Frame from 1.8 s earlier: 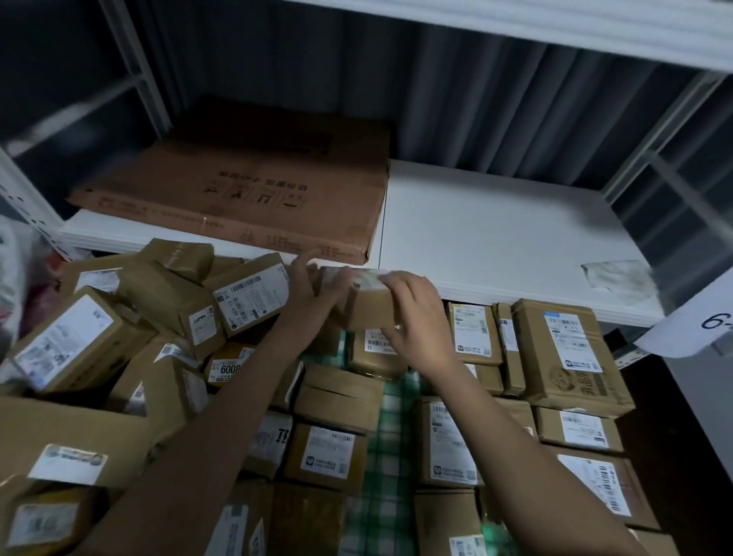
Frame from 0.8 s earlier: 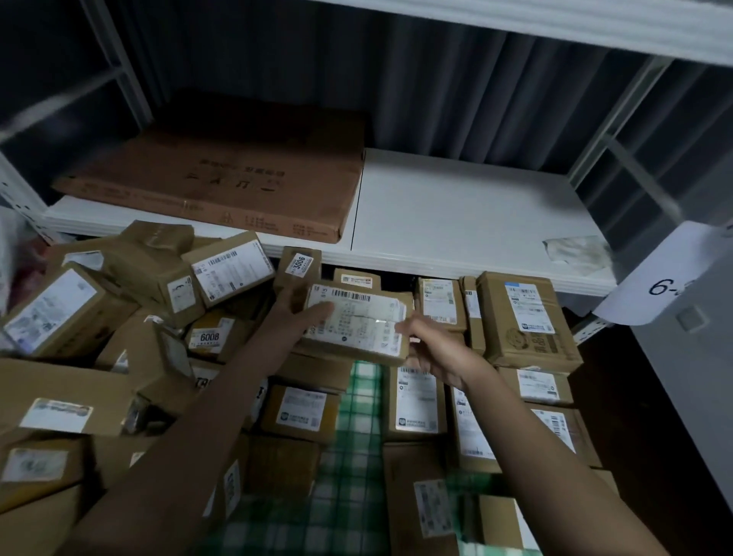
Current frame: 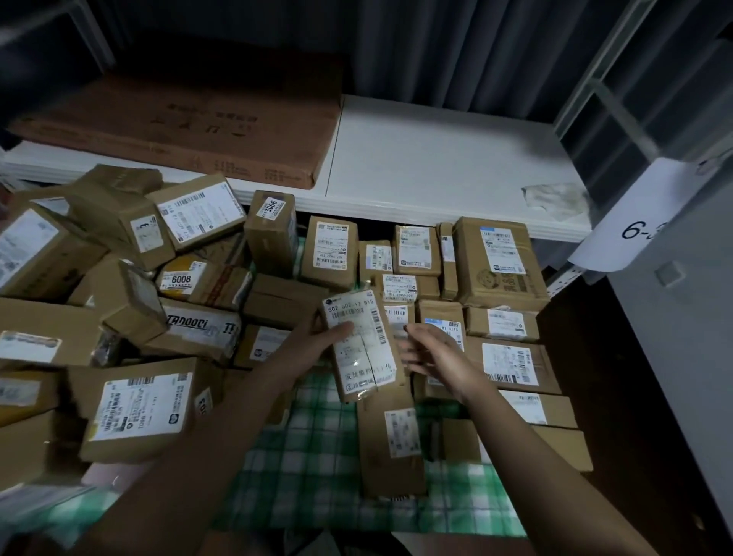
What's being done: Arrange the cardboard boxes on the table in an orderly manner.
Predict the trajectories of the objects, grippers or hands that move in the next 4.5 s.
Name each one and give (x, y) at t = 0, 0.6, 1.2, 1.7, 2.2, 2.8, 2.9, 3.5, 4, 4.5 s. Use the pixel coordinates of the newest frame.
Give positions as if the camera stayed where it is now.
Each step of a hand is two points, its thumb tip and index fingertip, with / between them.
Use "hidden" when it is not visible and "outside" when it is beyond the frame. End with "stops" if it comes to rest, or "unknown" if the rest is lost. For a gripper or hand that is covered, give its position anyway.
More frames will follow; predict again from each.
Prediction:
small cardboard box with large glossy white label: (361, 343) (406, 412) (500, 487) (504, 501) (510, 499) (530, 506) (538, 509) (543, 504) stops
yellow-taped box with red-marked label: (261, 401) (261, 401) (261, 401) (261, 401) (261, 401) (261, 401) (261, 401) (261, 401) (257, 404) (278, 425)
left hand: (355, 325)/(349, 314) (412, 412)/(385, 395) (510, 504)/(484, 490) (502, 506)/(487, 505) (494, 519)/(488, 512) (456, 504)/(456, 516) (444, 502)/(443, 517) (296, 409)/(298, 413) (236, 378)/(245, 377) (229, 376)/(240, 374)
right hand: (407, 326)/(397, 332) (408, 470)/(427, 382) (537, 545)/(510, 442) outside/(516, 494) outside/(531, 511) (523, 523)/(516, 503) (508, 516)/(502, 498) (334, 426)/(328, 403) (269, 443)/(270, 385) (276, 419)/(283, 398)

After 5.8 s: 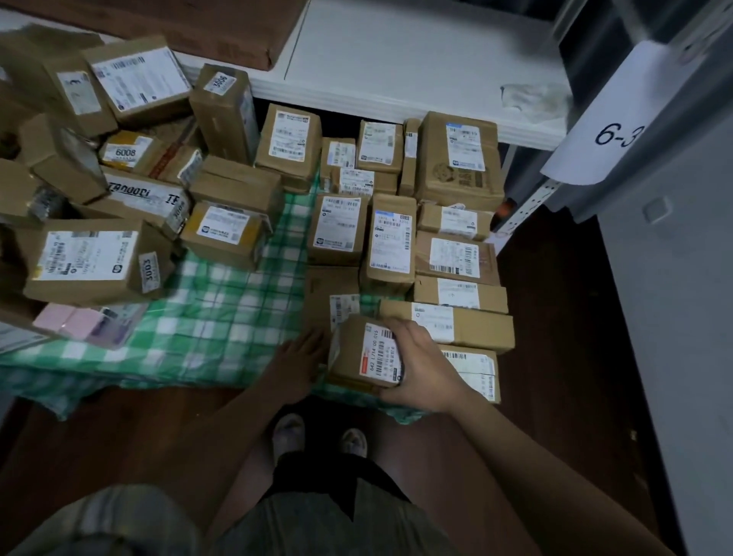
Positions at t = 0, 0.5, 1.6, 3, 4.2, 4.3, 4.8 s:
yellow-taped box with red-marked label: (366, 352) (361, 357) (369, 361) (374, 363) stops
flat cardboard box with label wrapped over its edge: (332, 304) (330, 305) (285, 314) (286, 314) (280, 302) (280, 289) (338, 250)
left hand: (319, 373)/(328, 340) (284, 405)/(295, 367) (341, 348)/(331, 346) (306, 334)/(291, 328) (270, 292)/(268, 300) (268, 280)/(270, 285) (326, 310)/(330, 258)
right hand: (376, 393)/(382, 317) (365, 395)/(375, 323) (353, 412)/(372, 339) (393, 343)/(382, 332) (278, 292)/(288, 289) (274, 279)/(281, 280) (331, 237)/(386, 218)

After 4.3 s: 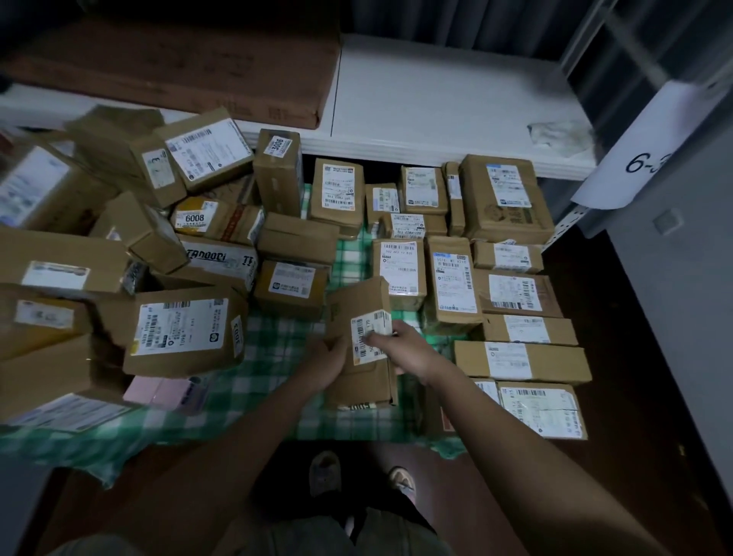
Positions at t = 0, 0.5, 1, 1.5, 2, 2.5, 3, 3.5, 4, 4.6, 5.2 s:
flat cardboard box with label wrapped over its edge: (360, 340) (422, 301) (455, 307) (466, 315) (452, 315) (439, 329) (430, 329) (409, 327) stops
left hand: (351, 333)/(346, 337) (430, 364)/(416, 309) (425, 315)/(432, 292) (436, 324)/(435, 311) (415, 320)/(416, 315) (411, 333)/(403, 311) (400, 326)/(398, 289) (383, 307)/(376, 287) (365, 284)/(363, 273) (376, 274)/(380, 260) (299, 238)/(306, 234)
right hand: (365, 334)/(369, 333) (421, 290)/(467, 266) (492, 315)/(480, 287) (503, 322)/(490, 299) (485, 326)/(477, 310) (473, 337)/(472, 308) (455, 340)/(447, 297) (431, 316)/(431, 276) (396, 294)/(389, 254) (394, 291)/(398, 250) (313, 260)/(317, 217)

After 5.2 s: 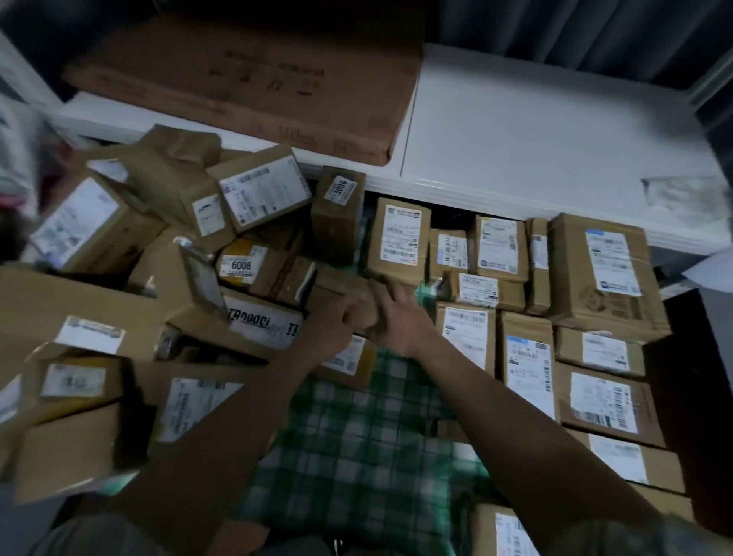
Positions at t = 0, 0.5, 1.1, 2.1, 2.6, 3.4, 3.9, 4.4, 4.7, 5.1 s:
cardboard box with label marked 1: (347, 298) (374, 287) (389, 281) (399, 309) (394, 320) (397, 330) stops
cardboard box with 3006 sticker and blue-marked label: (338, 212) (338, 212) (338, 212) (338, 212) (338, 212) (338, 212) (338, 212) (339, 200) (349, 198) (340, 194)
left hand: (351, 310)/(358, 301) (312, 288)/(314, 288) (374, 274)/(363, 261) (393, 298)/(387, 302) (387, 298)/(382, 310) (387, 315)/(381, 310) (389, 260)/(363, 247) (363, 212)/(343, 193) (380, 218)/(330, 181) (374, 214)/(325, 181)
right hand: (362, 331)/(373, 278) (387, 303)/(403, 257) (426, 288)/(410, 292) (435, 356)/(447, 317) (436, 355)/(447, 313) (439, 356)/(446, 314) (451, 321)/(450, 314) (443, 318)/(448, 311) (442, 320)/(448, 311) (442, 325)/(447, 315)

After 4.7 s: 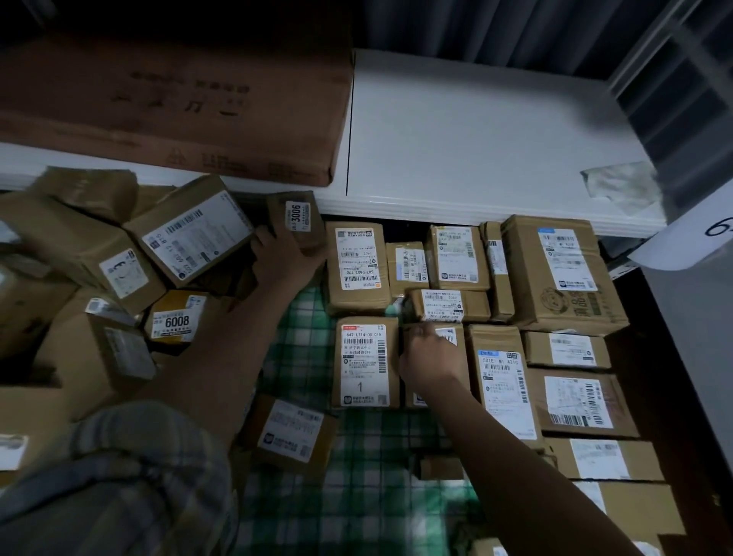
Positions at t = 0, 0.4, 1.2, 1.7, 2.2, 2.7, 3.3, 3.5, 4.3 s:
flat cardboard box with label wrapped over its edge: (444, 467) (444, 467) (444, 467) (444, 467) (444, 467) (444, 467) (444, 467) (444, 467) (475, 455)
cardboard box with 3006 sticker and blue-marked label: (297, 224) (285, 220) (285, 209) (328, 277) (380, 388) (377, 549) outside outside (393, 519)
left hand: (332, 245)/(271, 210) (325, 241)/(265, 210) (254, 202)/(226, 160) (261, 210)/(262, 215) (367, 406)/(326, 353) outside/(336, 491) outside/(330, 487) outside/(363, 546) (359, 523)/(353, 504)
right hand: (412, 346)/(417, 334) (413, 352)/(417, 339) (338, 249)/(371, 220) (357, 287)/(358, 281) (441, 389)/(410, 398) (451, 519)/(438, 525) outside outside/(415, 547) (479, 465)/(466, 428)

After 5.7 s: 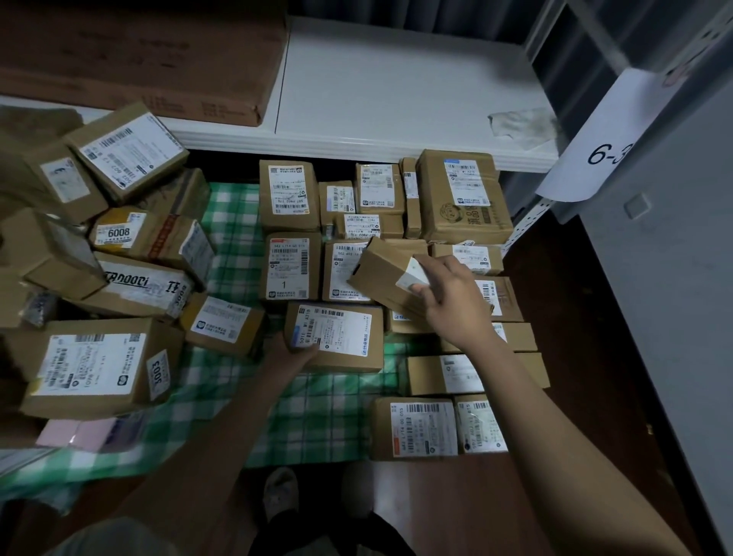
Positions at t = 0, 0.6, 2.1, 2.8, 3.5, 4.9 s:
flat cardboard box with label wrapped over its edge: (399, 282) (373, 311) (339, 379) (317, 381) (317, 381) hidden
small yellow-taped box with white label: (222, 323) (222, 323) (222, 323) (221, 320) (232, 324) (241, 192)
left hand: (322, 347)/(304, 329) (307, 347)/(284, 333) (314, 360)/(288, 349) (232, 329)/(242, 324) (183, 253)/(198, 257) (139, 151)/(121, 115)
right hand: (419, 287)/(417, 256) (390, 312)/(389, 282) (376, 383)/(364, 349) (293, 362)/(293, 334) (197, 334)/(239, 290) (219, 215)/(205, 177)

